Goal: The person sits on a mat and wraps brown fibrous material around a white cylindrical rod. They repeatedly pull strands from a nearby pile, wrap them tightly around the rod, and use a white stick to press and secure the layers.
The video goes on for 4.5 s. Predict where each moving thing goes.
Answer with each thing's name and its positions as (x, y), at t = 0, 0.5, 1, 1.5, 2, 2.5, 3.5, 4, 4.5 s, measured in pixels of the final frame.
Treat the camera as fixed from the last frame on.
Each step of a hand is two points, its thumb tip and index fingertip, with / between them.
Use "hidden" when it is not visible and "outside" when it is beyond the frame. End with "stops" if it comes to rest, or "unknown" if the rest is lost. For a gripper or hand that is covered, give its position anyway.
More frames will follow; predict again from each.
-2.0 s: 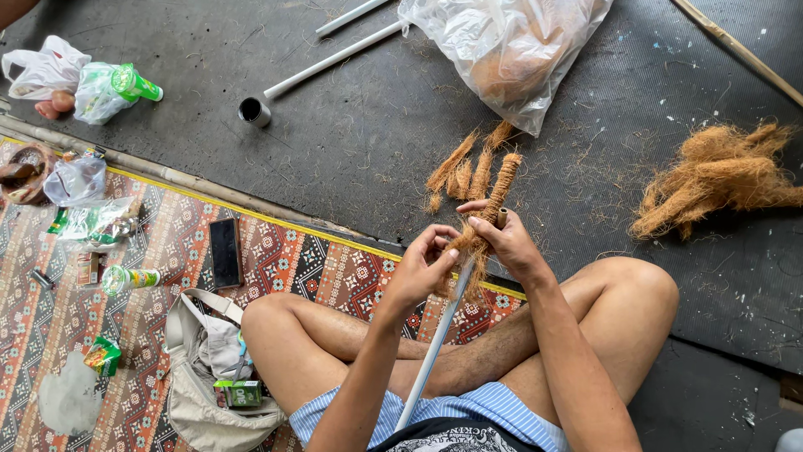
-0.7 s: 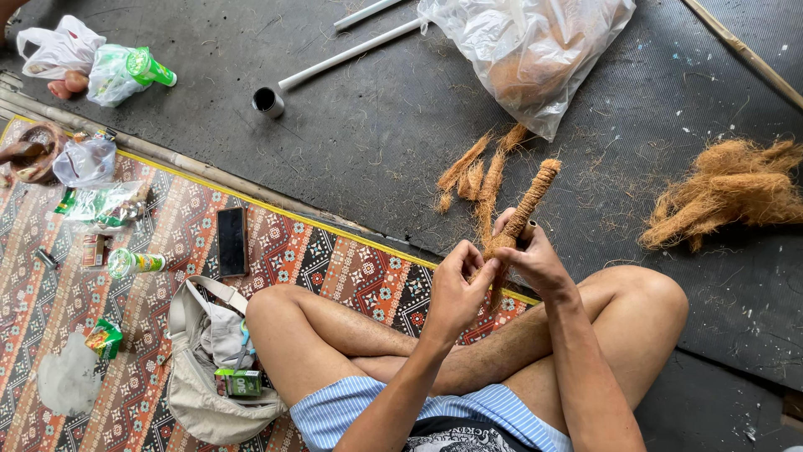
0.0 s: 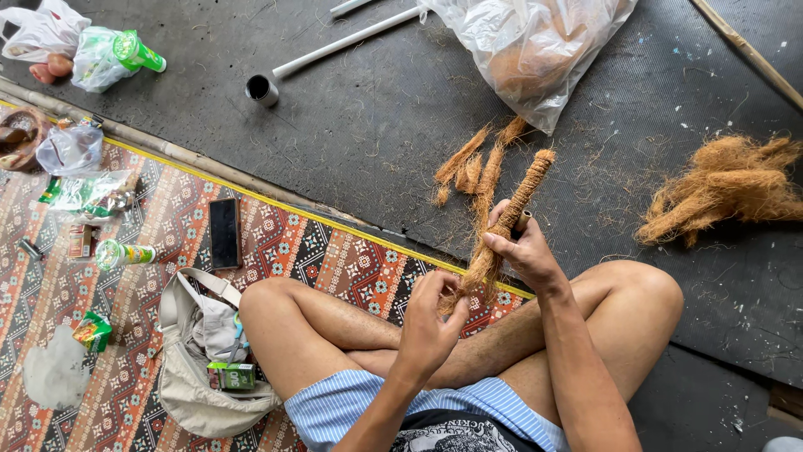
white rod wrapped in brown fiber: (482, 261) (481, 265) (485, 266) (481, 268) (481, 268) (485, 254) (484, 241) (426, 262) (406, 287)
cardboard spool of black thread: (521, 222) (527, 222) (524, 224) (526, 223) (523, 222) (519, 222) (515, 225) (450, 256) (447, 258)
left hand: (468, 298)/(459, 283) (451, 305)/(439, 276) (479, 300)/(469, 284) (471, 295)/(455, 274) (476, 286)/(463, 266) (500, 239)/(469, 222) (498, 253)/(471, 210) (420, 278)/(415, 236) (401, 299)/(397, 266)
right hand: (485, 238)/(494, 224) (491, 236)/(498, 224) (490, 238)/(497, 226) (490, 237)/(497, 227) (490, 236)/(497, 224) (487, 234)/(494, 223) (482, 230)/(488, 223) (425, 263)/(427, 251) (442, 260)/(421, 258)

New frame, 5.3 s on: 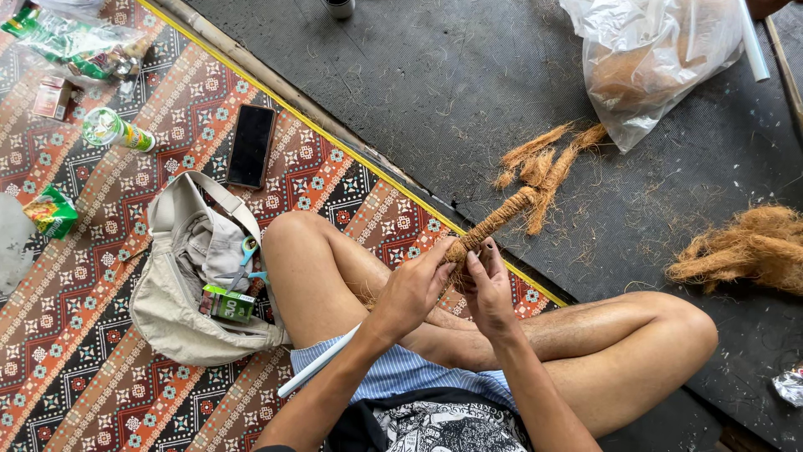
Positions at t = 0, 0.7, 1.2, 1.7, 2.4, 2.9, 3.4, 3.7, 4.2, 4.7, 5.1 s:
white rod wrapped in brown fiber: (452, 256) (456, 256) (457, 257) (458, 253) (462, 284) (457, 290) (450, 301) (448, 308) (511, 317) (521, 325) (512, 322)
cardboard spool of black thread: (487, 252) (495, 264) (500, 258) (498, 264) (483, 286) (482, 284) (482, 289) (483, 292) (559, 321) (580, 335) (564, 329)
left hand: (450, 268)/(454, 236) (453, 266)/(457, 236) (457, 270)/(459, 234) (461, 265)/(464, 229) (460, 284)/(470, 262) (451, 280)/(446, 280) (420, 277)/(422, 279) (388, 265)/(392, 265) (437, 254)/(430, 229) (381, 208)/(381, 209) (385, 214)/(388, 199)
right hand: (473, 257)/(470, 246) (477, 262)/(483, 263) (495, 263)/(485, 259) (483, 261)/(479, 267) (473, 285)/(470, 289) (470, 287)/(470, 292) (460, 289)/(457, 275) (462, 290)/(462, 278) (527, 309)/(534, 295) (547, 319)/(554, 307) (531, 316)/(538, 302)

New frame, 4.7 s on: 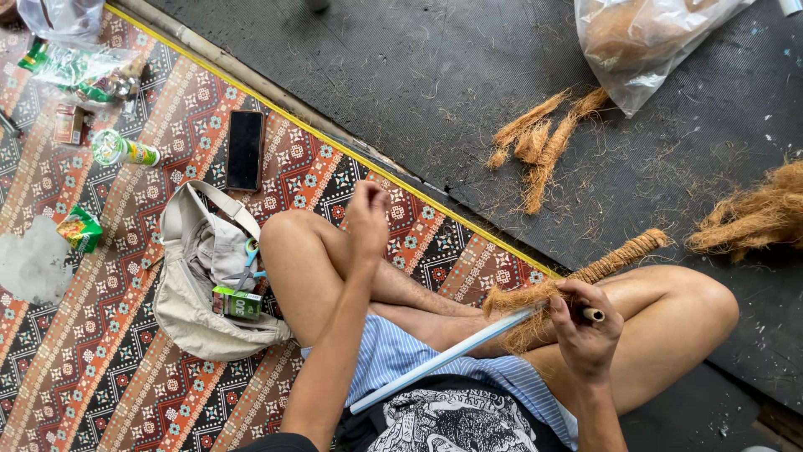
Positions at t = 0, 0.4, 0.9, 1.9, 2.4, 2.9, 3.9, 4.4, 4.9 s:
white rod wrapped in brown fiber: (527, 305) (517, 302) (520, 298) (528, 292) (519, 285) (510, 282) (491, 288) (493, 281) (492, 290)
cardboard spool of black thread: (590, 314) (572, 308) (579, 300) (584, 290) (571, 283) (558, 278) (546, 286) stops
left hand: (381, 191)/(381, 192) (384, 196)/(386, 181) (421, 210)/(423, 203) (396, 208)/(397, 207) (200, 389)/(186, 396) (255, 417)/(250, 411) (483, 289)/(479, 280) (499, 279)/(489, 272) (472, 318)/(463, 295)
right hand: (554, 298)/(562, 285) (537, 295)/(544, 281) (544, 285)/(551, 274) (552, 276)/(558, 264) (538, 272)/(543, 260) (529, 267)/(533, 257) (510, 273)/(518, 260) (507, 286)/(519, 266) (508, 279)/(518, 265)

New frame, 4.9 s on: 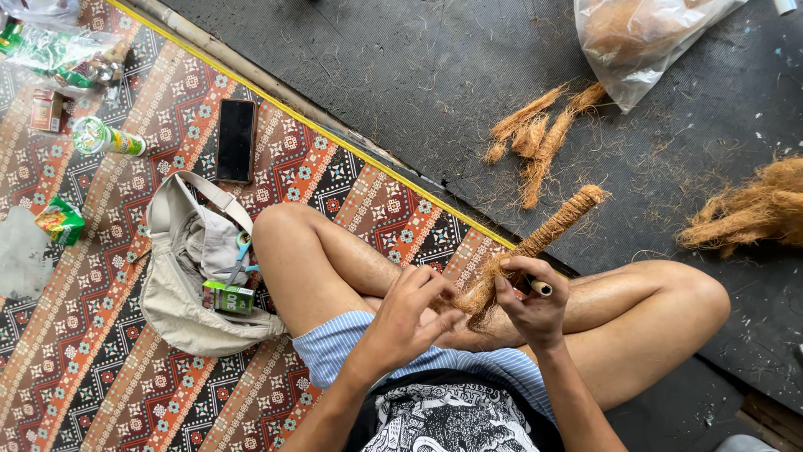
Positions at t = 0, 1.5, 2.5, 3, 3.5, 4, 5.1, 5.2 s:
white rod wrapped in brown fiber: (482, 289) (455, 276) (463, 353) (411, 293) (435, 292) (432, 340) (453, 348) (456, 316)
cardboard spool of black thread: (537, 286) (502, 281) (506, 297) (478, 279) (479, 324) (518, 326) (497, 291) (495, 259)
left hand: (463, 317)/(453, 294) (488, 275)/(468, 262) (486, 389)/(464, 353) (390, 269)/(418, 309) (471, 298)/(451, 286) (484, 354)/(490, 322) (506, 377)/(495, 340) (498, 332)/(482, 311)
right hand: (498, 277)/(508, 263) (495, 284)/(501, 276) (480, 311)/(502, 300) (450, 274)/(455, 277) (480, 322)/(481, 311) (505, 353)/(519, 319) (476, 314)/(490, 305) (469, 279)/(486, 283)

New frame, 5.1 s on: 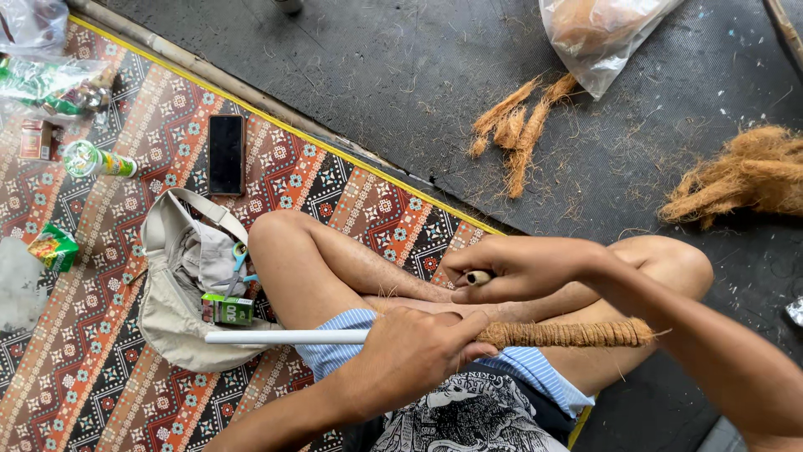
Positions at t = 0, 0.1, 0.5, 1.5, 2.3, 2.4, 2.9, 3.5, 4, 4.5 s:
white rod wrapped in brown fiber: (439, 336) (440, 306) (431, 244) outside (526, 119) (530, 125) (540, 131) (537, 148) (564, 184) (577, 179)
cardboard spool of black thread: (476, 277) (472, 248) (459, 247) outside (575, 146) (584, 161) hidden hidden (584, 123) (595, 127)
left hand: (491, 358)/(478, 325) (480, 316)/(464, 299) (439, 241)/(446, 232) outside (569, 115)/(564, 118) (574, 119)/(568, 128) (569, 123)/(566, 130) (573, 150)/(561, 146) (587, 195)/(576, 184) (583, 192)/(565, 181)
right hand: (457, 301)/(470, 292) (449, 269)/(466, 272) (434, 214)/(442, 226) outside (563, 148)/(566, 141) (564, 169)/(581, 167) (562, 179)/(562, 167) (574, 137)/(573, 124) (577, 136)/(595, 128) (567, 139)/(582, 145)

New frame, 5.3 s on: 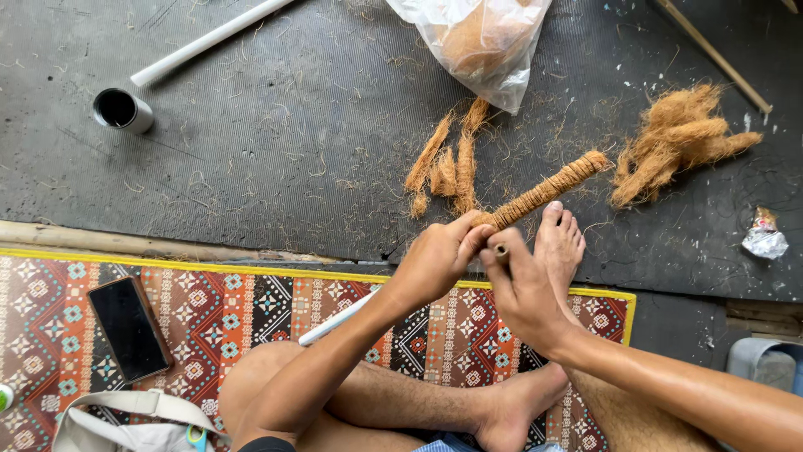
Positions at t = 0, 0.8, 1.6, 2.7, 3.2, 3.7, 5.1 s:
white rod wrapped in brown fiber: (464, 239) (499, 297) (493, 249) (465, 265) (479, 284) (520, 323) (474, 229)
cardboard spool of black thread: (502, 254) (530, 260) (513, 200) (481, 253) (483, 249) (499, 259) (493, 258)
left hand: (486, 226)/(483, 228) (543, 310)/(523, 296) (508, 258)/(496, 245) (496, 270)/(495, 260) (515, 294)/(496, 289) (542, 347)/(525, 319) (492, 222)/(490, 224)
right hand: (488, 248)/(497, 239) (511, 280)/(555, 277) (484, 211)/(497, 228) (483, 268)/(502, 255) (479, 275)/(505, 268) (501, 288)/(550, 262) (497, 267)/(498, 259)

